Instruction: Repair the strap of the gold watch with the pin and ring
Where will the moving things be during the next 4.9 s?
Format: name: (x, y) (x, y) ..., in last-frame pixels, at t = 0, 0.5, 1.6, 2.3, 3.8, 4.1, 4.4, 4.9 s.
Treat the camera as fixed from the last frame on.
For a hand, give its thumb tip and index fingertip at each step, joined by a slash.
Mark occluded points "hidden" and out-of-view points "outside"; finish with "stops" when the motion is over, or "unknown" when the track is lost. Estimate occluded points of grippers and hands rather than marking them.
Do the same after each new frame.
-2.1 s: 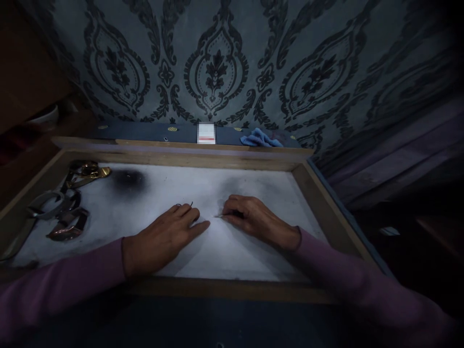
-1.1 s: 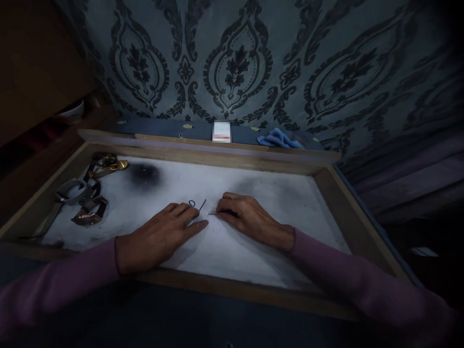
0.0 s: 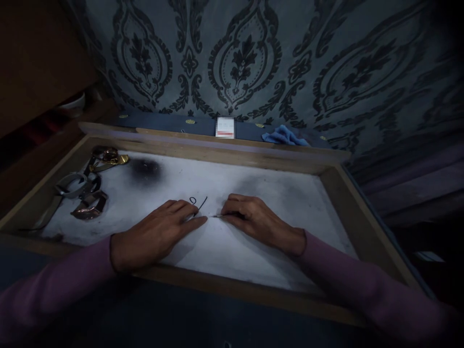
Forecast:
thin metal pin tool: (218, 216) (219, 216) (217, 217) (214, 218) (207, 219) (207, 213) (201, 213) (186, 201)
left hand: (184, 226)/(209, 223) (184, 225)/(208, 222) (184, 224)/(212, 223) (187, 222)/(206, 221) (197, 217)/(196, 225) (195, 213)/(198, 218) (193, 215)/(197, 215) (183, 200)/(183, 206)
right hand: (222, 216)/(220, 220) (221, 215)/(220, 220) (219, 216)/(214, 221) (218, 216)/(217, 223) (212, 218)/(213, 226) (208, 214)/(212, 220) (201, 214)/(206, 221) (184, 202)/(190, 204)

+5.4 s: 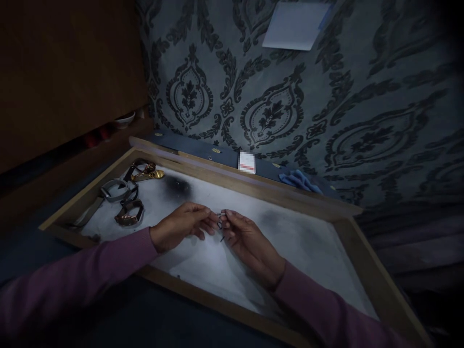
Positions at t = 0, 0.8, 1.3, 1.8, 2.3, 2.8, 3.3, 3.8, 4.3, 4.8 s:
thin metal pin tool: (220, 215) (217, 216) (214, 218) (210, 221) (205, 225) (199, 223) (200, 226) (202, 225) stops
left hand: (219, 210)/(219, 222) (200, 203)/(205, 209) (195, 210)/(195, 215) (198, 213)/(196, 220) (196, 211)/(195, 219) (190, 210)/(191, 218) (191, 210)/(191, 218) stops
right hand: (224, 211)/(224, 213) (219, 211)/(219, 218) (211, 212)/(213, 219) (208, 214)/(211, 221) (206, 218)/(206, 226) (199, 222)/(200, 233) stops

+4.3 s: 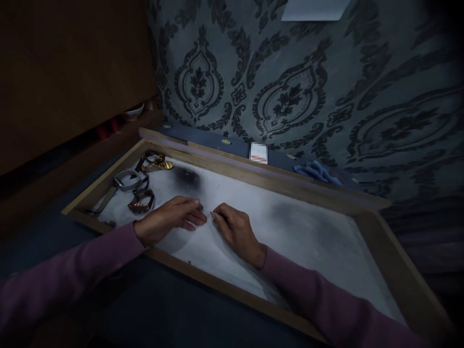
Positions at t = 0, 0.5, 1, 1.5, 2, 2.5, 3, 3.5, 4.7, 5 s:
thin metal pin tool: (212, 214) (213, 212) (214, 212) (213, 216) (216, 210) (217, 213) (217, 209) (215, 210) (221, 209) (231, 204)
left hand: (201, 199)/(201, 206) (204, 199)/(203, 207) (203, 197)/(202, 202) (218, 238)/(213, 253) (208, 269)/(211, 270) (217, 189)/(224, 193) (217, 190)/(225, 193) (216, 190)/(223, 193) (214, 191)/(223, 192) (221, 207)/(225, 207)
right hand: (212, 212)/(214, 222) (213, 212)/(214, 222) (215, 209)/(217, 219) (213, 215)/(215, 224) (215, 211)/(219, 221) (216, 213)/(217, 223) (217, 208)/(219, 220) (216, 211)/(218, 222) (218, 203)/(221, 215) (232, 192)/(231, 205)

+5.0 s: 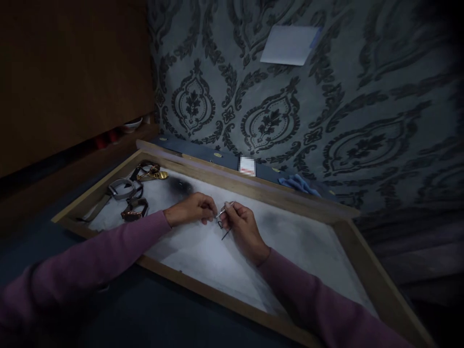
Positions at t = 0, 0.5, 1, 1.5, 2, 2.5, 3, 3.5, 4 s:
thin metal pin tool: (222, 212) (227, 208) (224, 211) (217, 215) (218, 219) (222, 223) (221, 224) (220, 225) (220, 228)
left hand: (213, 215)/(216, 215) (221, 220)/(217, 219) (212, 214)/(214, 216) (209, 211)/(213, 212) (212, 228)/(210, 226) (208, 221)/(213, 225) (211, 226)/(212, 225) (207, 221)/(213, 223) (207, 223)/(212, 226)
right hand: (223, 201)/(222, 213) (225, 200)/(225, 212) (221, 203)/(223, 216) (214, 214)/(217, 225) (216, 216)/(219, 220) (223, 225)/(223, 227) (223, 225)/(221, 228) (221, 227)/(220, 228) (221, 229)/(220, 233)

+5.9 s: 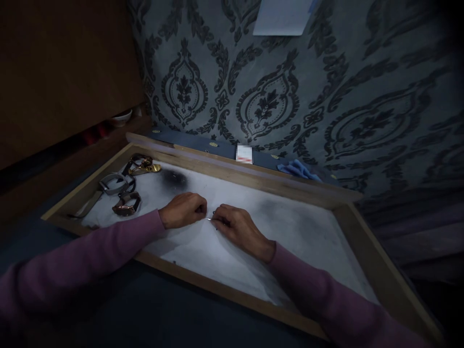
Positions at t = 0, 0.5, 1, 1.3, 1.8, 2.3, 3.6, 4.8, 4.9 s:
left hand: (201, 214)/(203, 217) (188, 219)/(200, 220) (186, 224)/(204, 226) (184, 225)/(204, 223) (185, 221)/(201, 217) (185, 227)/(201, 229) (181, 226)/(197, 229) (175, 227)/(194, 230) (177, 227)/(194, 229)

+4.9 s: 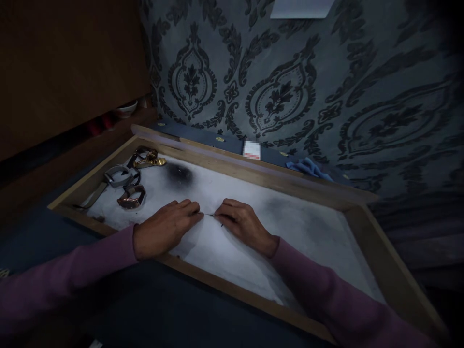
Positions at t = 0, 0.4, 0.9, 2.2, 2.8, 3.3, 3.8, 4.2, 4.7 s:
thin metal pin tool: (211, 215) (211, 215) (211, 213) (217, 205) (222, 204) (225, 200) (218, 204) (215, 205) (215, 212)
left hand: (181, 221)/(199, 225) (182, 222)/(201, 224) (178, 222)/(200, 224) (208, 212)/(205, 215) (212, 216)/(214, 215) (207, 219)/(210, 217) (205, 215)/(208, 214) (203, 213)/(207, 213) (194, 223)/(208, 227)
right hand: (215, 214)/(214, 222) (215, 215)/(214, 222) (214, 214)/(212, 220) (218, 204)/(215, 201) (223, 195)/(221, 201) (227, 193)/(225, 202) (218, 198)/(218, 207) (213, 201)/(214, 211) (214, 208)/(215, 214)

